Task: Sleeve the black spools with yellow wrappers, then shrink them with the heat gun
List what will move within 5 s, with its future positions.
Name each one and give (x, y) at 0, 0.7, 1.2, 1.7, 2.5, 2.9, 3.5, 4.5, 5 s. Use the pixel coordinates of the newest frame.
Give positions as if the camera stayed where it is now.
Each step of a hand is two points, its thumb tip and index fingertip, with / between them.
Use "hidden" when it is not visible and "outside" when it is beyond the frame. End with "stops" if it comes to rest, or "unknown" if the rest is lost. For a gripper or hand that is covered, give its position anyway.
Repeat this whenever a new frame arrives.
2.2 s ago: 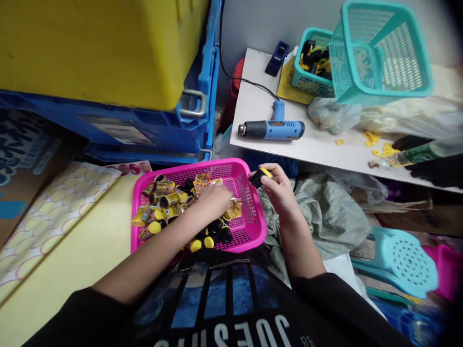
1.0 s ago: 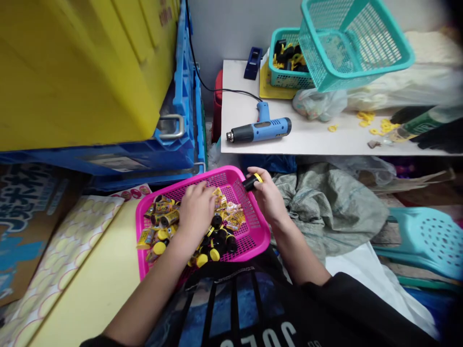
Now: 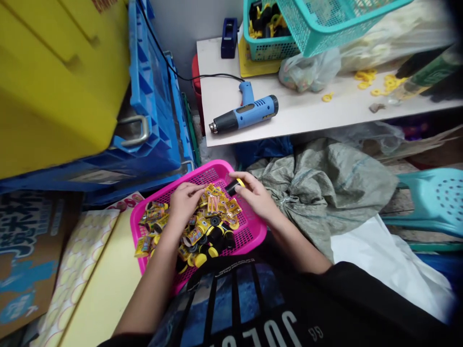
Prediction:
teal plastic basket: (336, 14) (336, 14) (336, 14) (336, 14) (336, 14) (336, 14) outside (305, 199) (299, 195)
black spool with yellow cap: (234, 186) (226, 203) (225, 213) (216, 209) (208, 222) (211, 220) hidden (261, 180) (261, 180)
yellow printed wrapper: hidden (201, 210) (204, 225) (201, 220) (200, 225) (205, 223) hidden (261, 180) (261, 180)
left hand: (203, 190)/(206, 190) (199, 214)/(195, 200) (189, 227)/(191, 222) (182, 227)/(185, 217) (203, 230)/(199, 216) (203, 229)/(201, 217) unknown
right hand: (236, 188)/(229, 178) (206, 208)/(213, 211) (204, 218)/(204, 222) (205, 212)/(202, 202) (198, 216)/(187, 215) (211, 193)/(198, 200) (312, 33)/(325, 33) (290, 255)/(281, 241) (180, 227)/(176, 228)

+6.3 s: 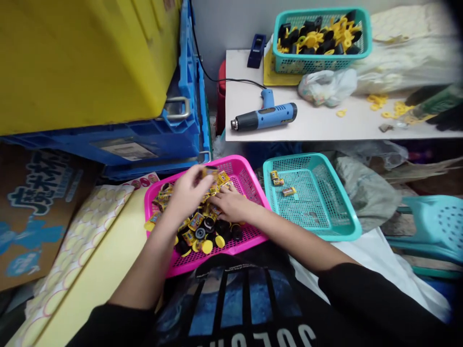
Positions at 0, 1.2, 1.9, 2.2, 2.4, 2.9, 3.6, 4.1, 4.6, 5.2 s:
left hand: (215, 178)/(216, 174) (269, 185)/(268, 160) (191, 223)/(185, 219) (184, 221)/(182, 216) (215, 194)/(210, 188) (188, 240)/(192, 232) (230, 218)/(232, 213) (174, 220)/(170, 211) (207, 199)/(214, 193) (226, 186)/(225, 170)
right hand: (217, 215)/(208, 203) (295, 205)/(294, 192) (201, 207)/(201, 211) (258, 192)/(256, 184) (264, 192)/(264, 183) (208, 200)/(209, 200) (266, 177)/(267, 172) (190, 200)/(191, 191) (261, 180)/(257, 172) (271, 179)/(267, 165)

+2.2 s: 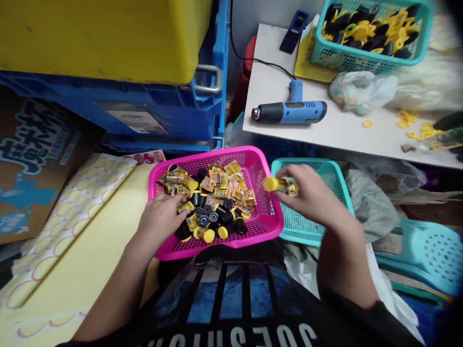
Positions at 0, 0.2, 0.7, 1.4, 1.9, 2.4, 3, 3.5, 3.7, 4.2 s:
left hand: (188, 206)/(185, 200) (232, 185)/(225, 177) (189, 226)/(194, 218) (241, 212)/(243, 207) (177, 204)/(175, 194) (217, 188)/(223, 183) (243, 178)/(244, 161) (175, 191)/(168, 184) (173, 192)/(168, 190) (287, 244)/(301, 226)
right hand: (273, 190)/(272, 181) (276, 190)/(278, 181) (214, 188)/(214, 189) (288, 176)/(287, 170) (197, 186)/(199, 176) (280, 178)/(275, 169) (292, 179)/(290, 162) (185, 174)/(191, 168) (169, 172)/(169, 165) (335, 184)/(351, 176)

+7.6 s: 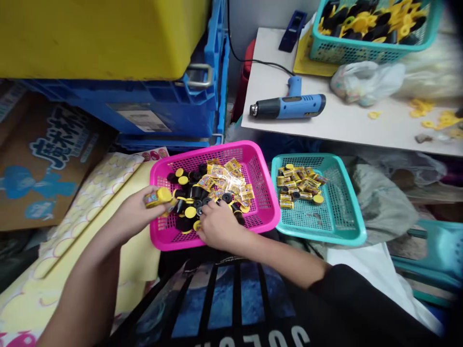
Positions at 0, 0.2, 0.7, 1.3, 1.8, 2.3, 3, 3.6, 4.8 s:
spool in yellow wrapper: (158, 198) (249, 162) hidden hidden hidden hidden hidden hidden hidden
left hand: (180, 200)/(175, 192) (263, 178)/(259, 168) (195, 182)/(192, 174) (207, 203)/(212, 193) (195, 187)/(195, 173) (196, 172)/(199, 166) (194, 178)/(200, 180) (195, 174)/(198, 167) (193, 161)/(186, 152)
right hand: (194, 233)/(203, 224) (280, 208)/(282, 204) (229, 182)/(227, 179) (221, 174)/(224, 169) (233, 181)/(230, 175) (223, 166)/(223, 162) (229, 172)/(228, 170) (220, 168)/(230, 173) (196, 155)/(205, 165)

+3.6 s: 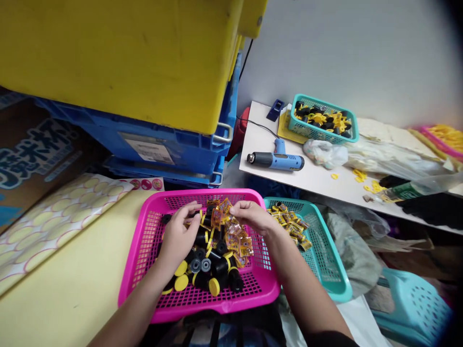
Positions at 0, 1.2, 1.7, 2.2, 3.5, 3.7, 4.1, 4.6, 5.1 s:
black spool with yellow cap: hidden hidden hidden (224, 201) (224, 218) (222, 221) (239, 223) hidden hidden
yellow printed wrapper: hidden (207, 201) (187, 200) (200, 212) (214, 219) (214, 223) (231, 220) hidden hidden
left hand: (200, 214)/(202, 206) (206, 203)/(196, 191) (183, 198)/(181, 195) (192, 206)/(194, 204) (230, 224)/(224, 210) (230, 226)/(223, 213) (240, 225)/(226, 198) (206, 229)/(213, 224) (207, 217)/(211, 214)
right hand: (228, 211)/(234, 216) (210, 197)/(215, 207) (197, 240)/(197, 231) (226, 209)/(227, 198) (235, 211)/(212, 207) (231, 215)/(213, 210) (241, 241)/(239, 217) (223, 215)/(225, 213) (220, 206)/(216, 211)

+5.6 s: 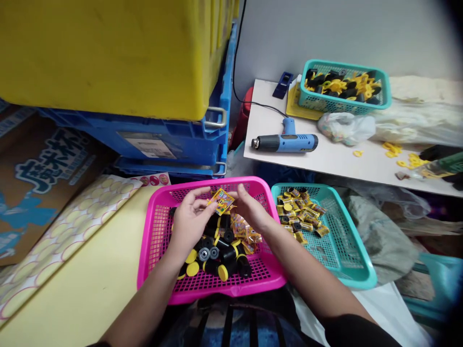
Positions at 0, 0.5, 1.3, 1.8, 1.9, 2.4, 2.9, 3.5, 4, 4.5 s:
yellow printed wrapper: (222, 200) (219, 203) (202, 199) (196, 196) (195, 194) (216, 196) (210, 188) (203, 183) (208, 190) (211, 190)
black spool with yellow cap: hidden hidden hidden (225, 214) (221, 204) (219, 219) (215, 215) (213, 213) (218, 213) (214, 211)
left hand: (219, 203)/(211, 190) (219, 202)/(212, 182) (200, 195)/(198, 190) (193, 192)/(193, 191) (193, 192)/(195, 190) (216, 197)/(219, 189) (211, 181)/(218, 186) (201, 180)/(209, 192) (210, 187)/(208, 206) (213, 187)/(214, 198)
right hand: (235, 187)/(219, 203) (217, 206)/(220, 209) (227, 228)/(225, 212) (220, 226)/(220, 211) (214, 220)/(218, 204) (220, 227)/(224, 213) (215, 225)/(215, 209) (222, 220)/(209, 201) (226, 206)/(215, 204) (223, 206)/(215, 203)

